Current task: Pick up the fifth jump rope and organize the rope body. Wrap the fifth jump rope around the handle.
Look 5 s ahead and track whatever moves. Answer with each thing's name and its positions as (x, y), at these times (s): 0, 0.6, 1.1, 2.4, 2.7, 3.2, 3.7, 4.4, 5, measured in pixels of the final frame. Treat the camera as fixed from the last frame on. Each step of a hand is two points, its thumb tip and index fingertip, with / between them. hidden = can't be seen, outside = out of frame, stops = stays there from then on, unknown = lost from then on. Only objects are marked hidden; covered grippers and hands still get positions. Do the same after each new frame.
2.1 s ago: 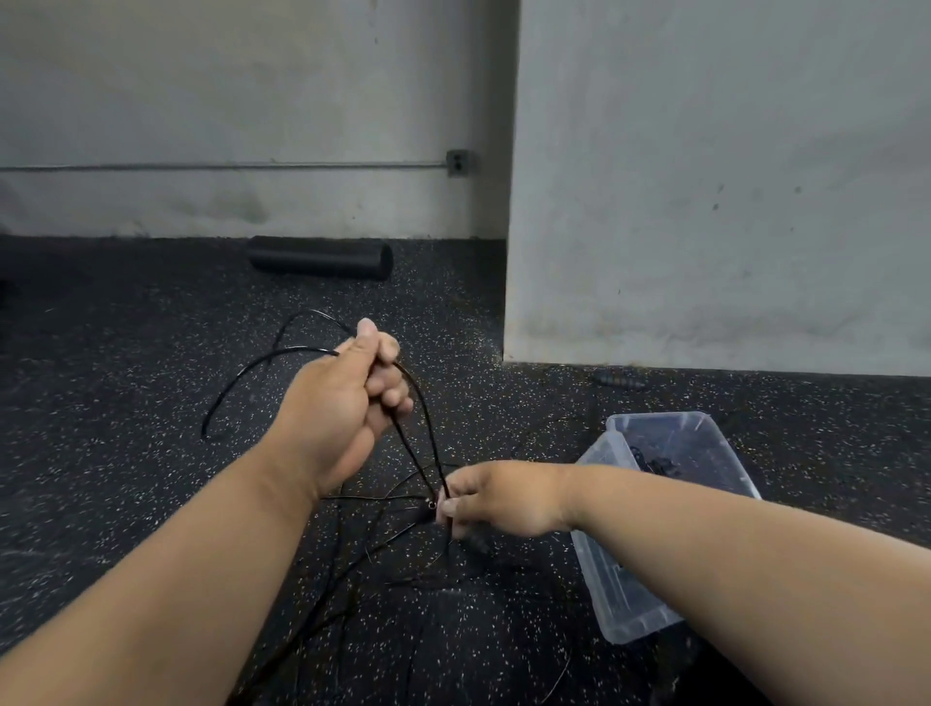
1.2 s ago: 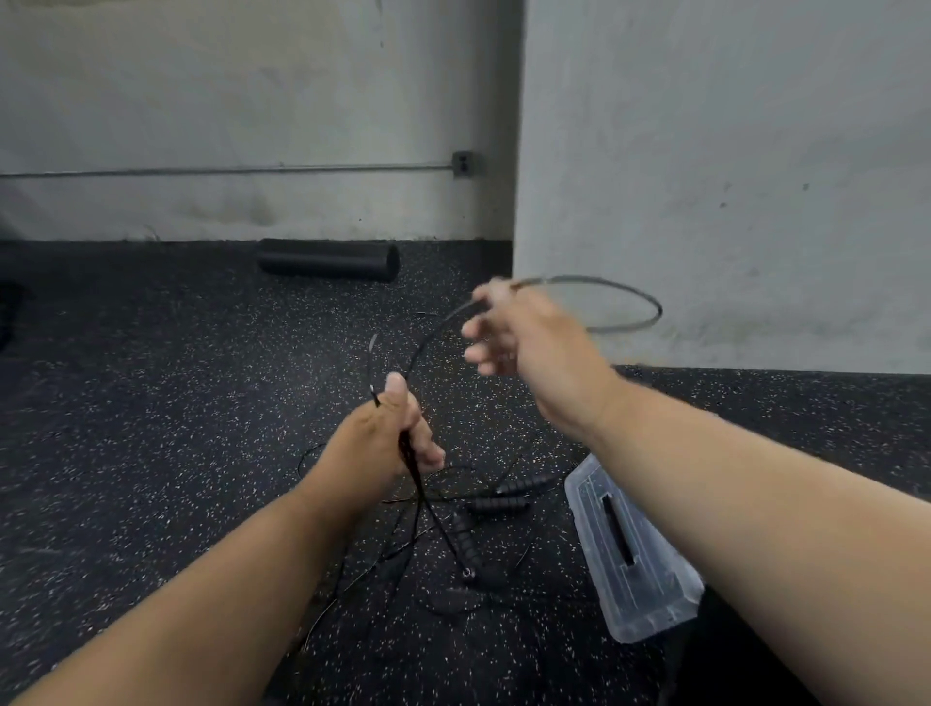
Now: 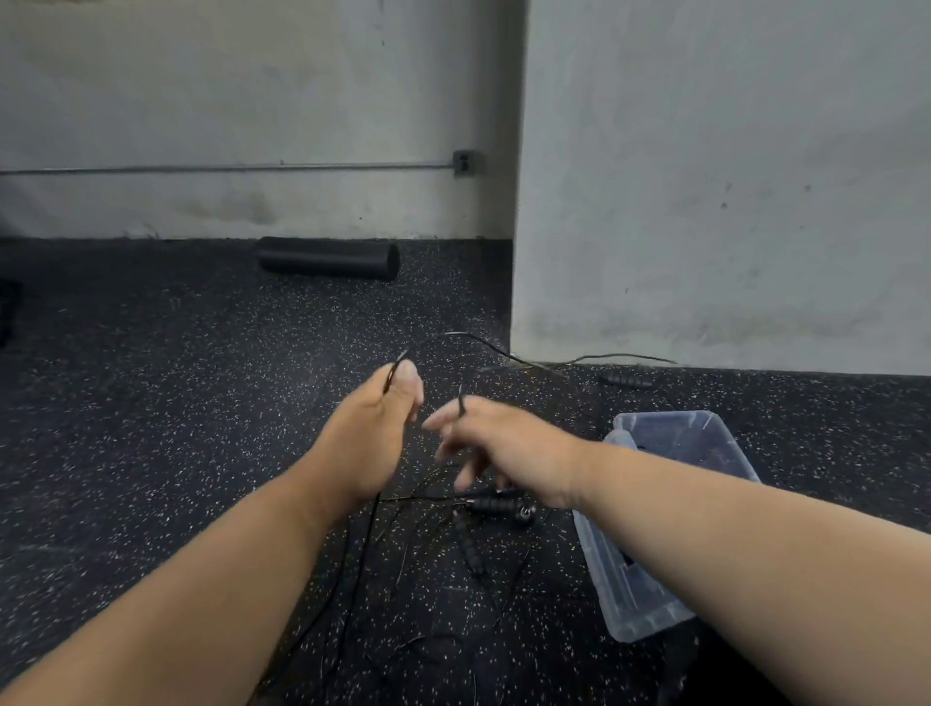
black jump rope with foam handles: (436, 437) (426, 459) (484, 453) (487, 462) (468, 499) (473, 498) (508, 525) (497, 528) (432, 447)
left hand: (409, 361)/(417, 410) (412, 404)/(409, 451) (449, 492)/(452, 537) (433, 420)/(459, 432) (412, 355)/(443, 356) (506, 541)/(490, 482) (529, 549)/(538, 518) (519, 556)/(528, 530) (434, 413)/(444, 401)
right hand: (445, 428)/(425, 425) (422, 429)/(413, 460) (461, 324)/(441, 351) (473, 350)/(455, 346) (447, 447)/(451, 477) (450, 346)/(452, 384) (493, 306)/(476, 323) (524, 295)/(498, 308) (441, 491)/(441, 474)

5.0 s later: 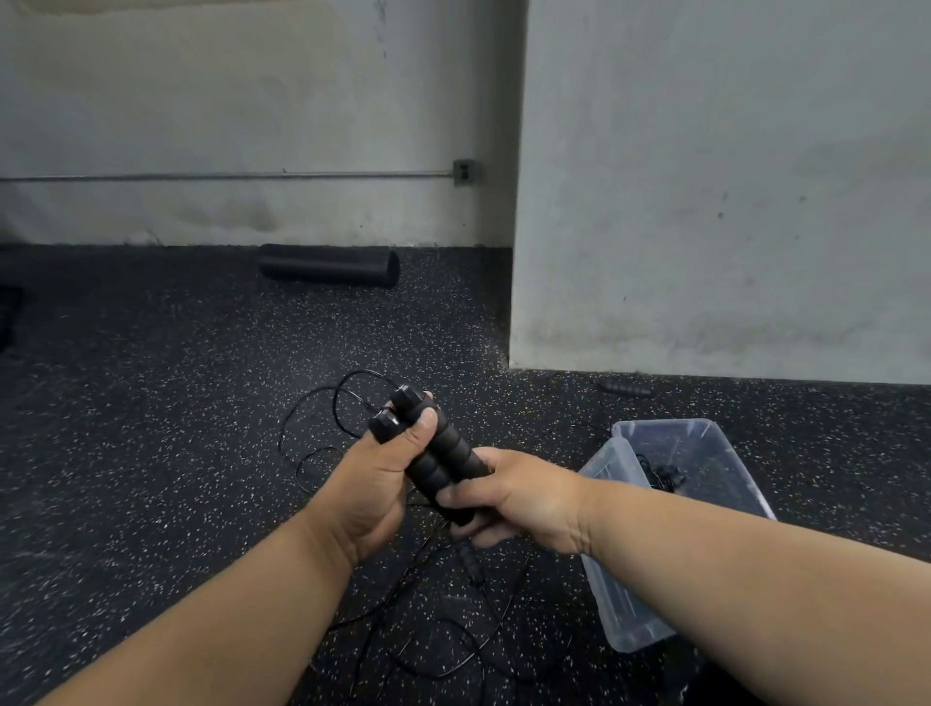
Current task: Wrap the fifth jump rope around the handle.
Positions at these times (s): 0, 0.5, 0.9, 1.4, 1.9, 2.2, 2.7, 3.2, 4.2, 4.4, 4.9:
black jump rope with foam handles: (429, 454) (459, 433) (452, 473) (406, 385) (416, 474) (493, 507) (435, 436) (451, 455) (436, 492) (500, 536) (426, 471)
left hand: (432, 420)/(442, 408) (430, 476)/(398, 485) (465, 519)/(438, 489) (447, 391)/(449, 408) (408, 519)/(387, 492) (489, 532)/(482, 490) (444, 484)/(442, 418) (441, 529)/(455, 451) (440, 546)/(419, 490) (488, 576)/(492, 512) (429, 524)/(421, 447)
right hand: (438, 498)/(439, 481) (495, 464)/(517, 445) (507, 442)/(489, 445) (428, 566)/(398, 539) (463, 464)/(511, 462) (477, 424)/(513, 433) (462, 470)/(434, 465) (432, 503)/(437, 494) (451, 525)/(476, 523) (463, 465)/(506, 451) (456, 527)/(477, 523)

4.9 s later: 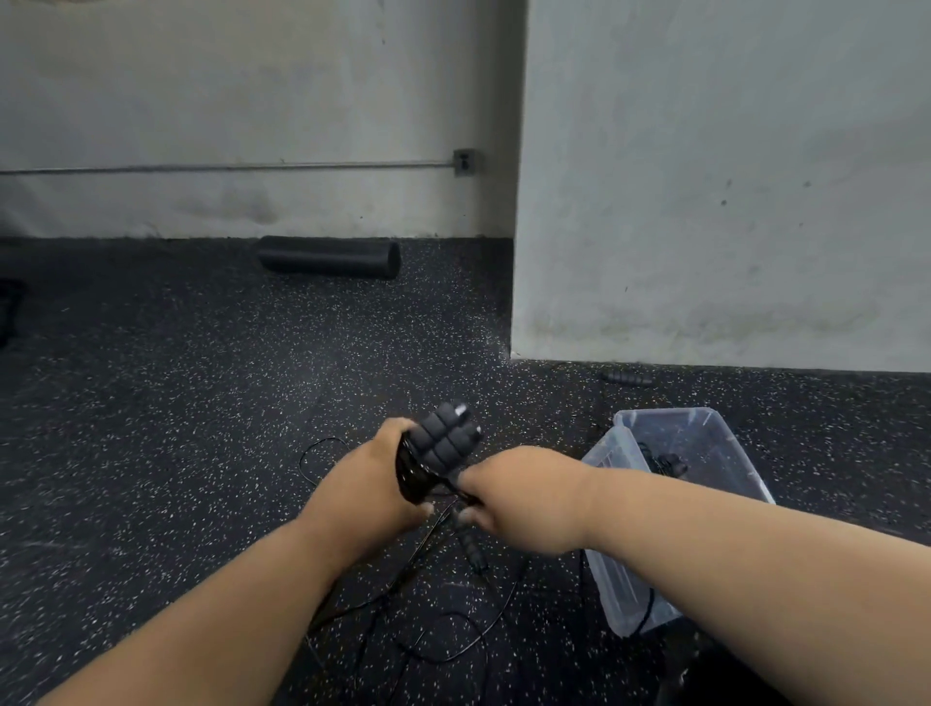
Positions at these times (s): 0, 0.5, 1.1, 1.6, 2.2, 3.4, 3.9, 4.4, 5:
black jump rope with foam handles: (429, 459) (488, 487) (484, 544) (434, 431) (499, 497) (464, 448) (452, 441) (453, 438) (456, 473)
left hand: (433, 511)/(425, 435) (508, 549)/(483, 443) (472, 563)/(483, 499) (472, 484)/(414, 394) (510, 560)/(511, 470) (497, 500)/(491, 450) (480, 438)/(467, 434) (461, 428)/(488, 446) (477, 461)/(488, 478)
right hand: (460, 513)/(481, 509) (490, 446)/(499, 456) (465, 540)/(488, 510) (474, 468)/(493, 500) (490, 458)/(527, 455) (486, 432)/(486, 447) (478, 450)/(488, 446) (520, 416)/(522, 433) (540, 363)/(534, 370)

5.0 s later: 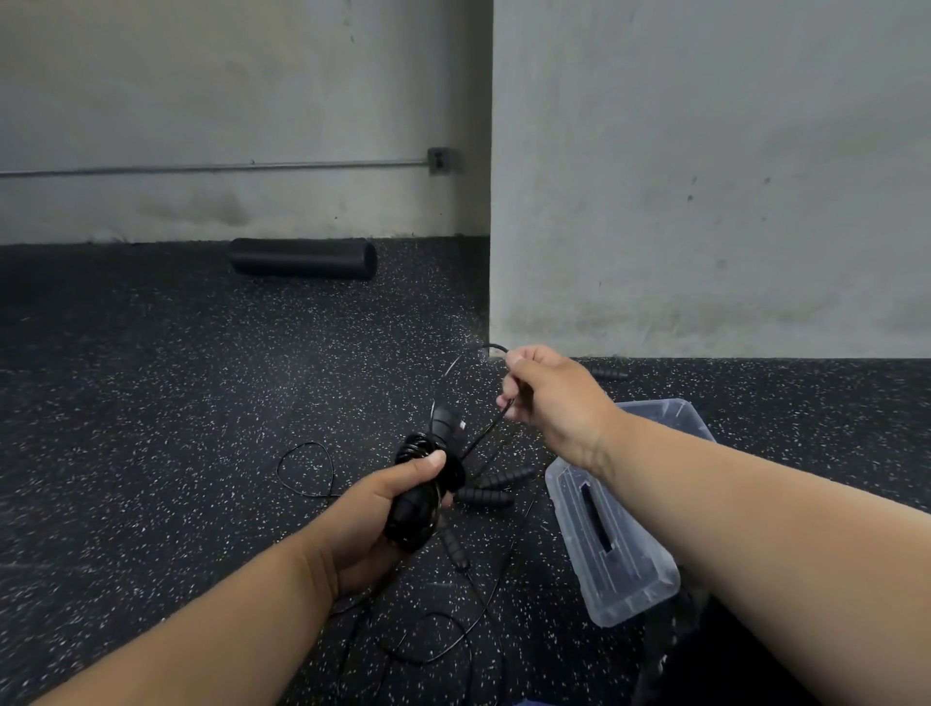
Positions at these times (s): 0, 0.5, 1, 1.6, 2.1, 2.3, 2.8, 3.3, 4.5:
black jump rope with foam handles: (426, 473) (370, 463) (373, 453) (383, 440) (379, 447) (375, 448) (367, 429) (374, 430) (383, 427)
left hand: (446, 461)/(460, 477) (395, 426)/(404, 442) (395, 421)/(406, 436) (410, 415)/(410, 433) (406, 427)/(384, 437) (407, 428)/(374, 430) (398, 410)/(364, 414) (399, 399)/(401, 415) (399, 406)/(420, 421)
right hand: (508, 360)/(502, 368) (473, 430)/(458, 430) (444, 445)/(441, 394) (435, 461)/(427, 470) (413, 444)/(408, 452) (412, 481)/(416, 477) (402, 462)/(402, 454) (407, 452)/(396, 412) (399, 470)/(428, 412)

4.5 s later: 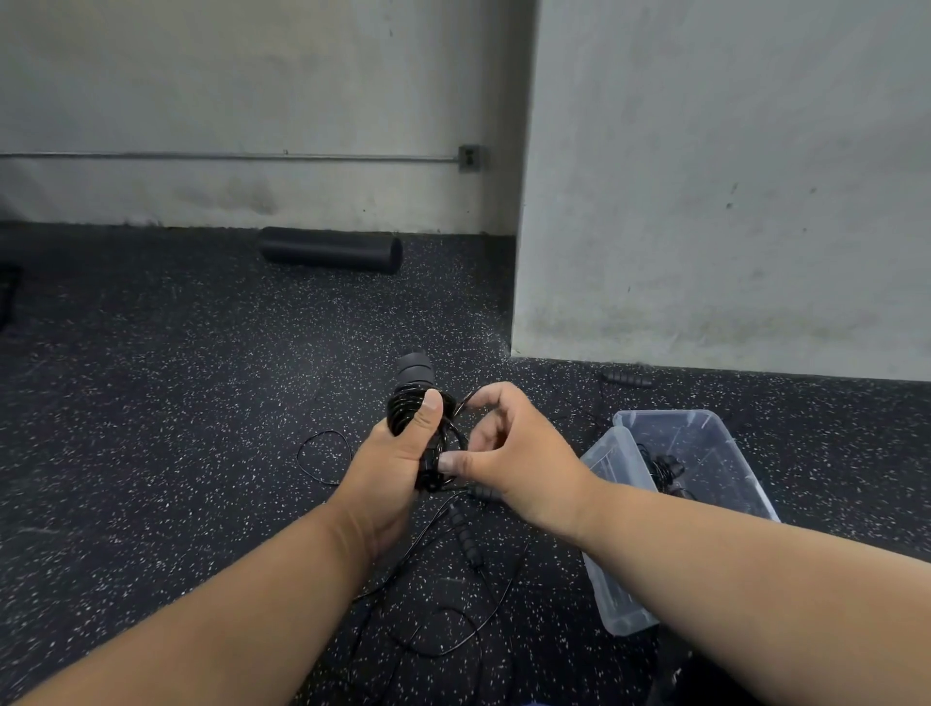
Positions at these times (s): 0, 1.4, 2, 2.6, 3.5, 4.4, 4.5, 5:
black jump rope with foam handles: (419, 419) (416, 412) (466, 446) (476, 485) (450, 485) (464, 488) stops
left hand: (436, 398)/(454, 415) (447, 399)/(431, 401) (473, 440)/(502, 443) (525, 510)/(505, 440) (426, 455)/(457, 461) (437, 459)/(451, 473) (437, 449)/(440, 471) (459, 429)/(468, 427)
right hand: (435, 462)/(465, 406) (489, 394)/(529, 410) (494, 375)/(506, 412) (488, 395)/(501, 433) (470, 466)/(485, 464) (476, 459)/(490, 461) (477, 458)/(493, 462) (482, 471)/(481, 471)

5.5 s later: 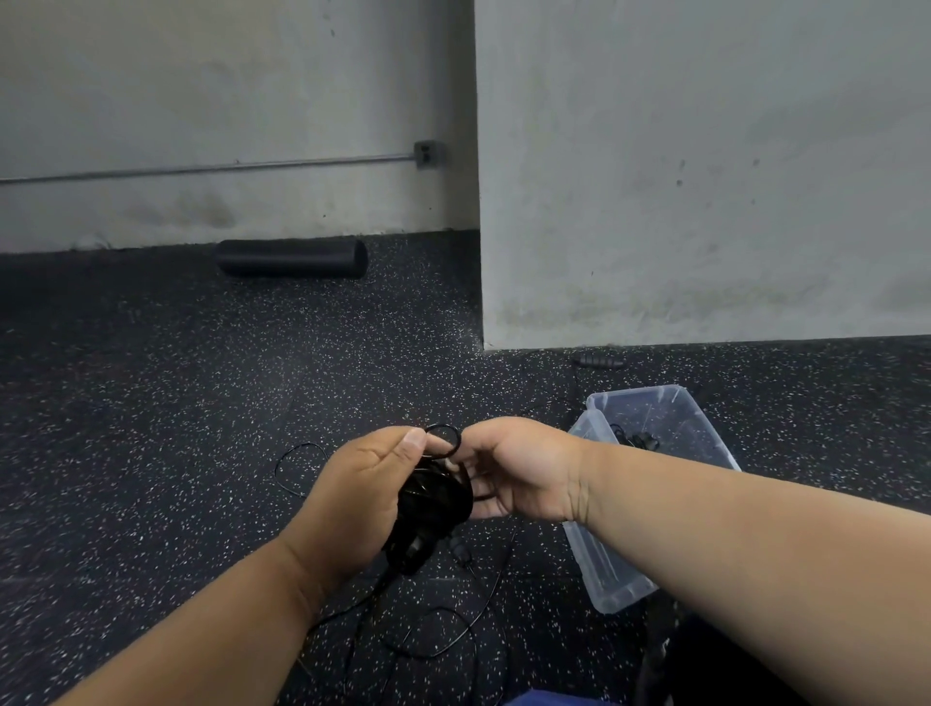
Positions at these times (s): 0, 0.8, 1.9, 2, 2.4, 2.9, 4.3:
black jump rope with foam handles: (432, 498) (431, 498) (425, 525) (422, 531) (425, 520) (428, 491) (436, 489)
left hand: (417, 435)/(452, 449) (428, 474)/(434, 481) (434, 481)/(432, 485) (431, 488)/(431, 490) (425, 473)/(426, 479) (428, 455)/(434, 450) (416, 447)/(424, 455)
right hand: (448, 458)/(447, 462) (445, 470)/(449, 466) (443, 509)/(444, 493) (444, 517)/(444, 500) (448, 490)/(439, 485) (449, 469)/(443, 466) (448, 458)/(435, 466)

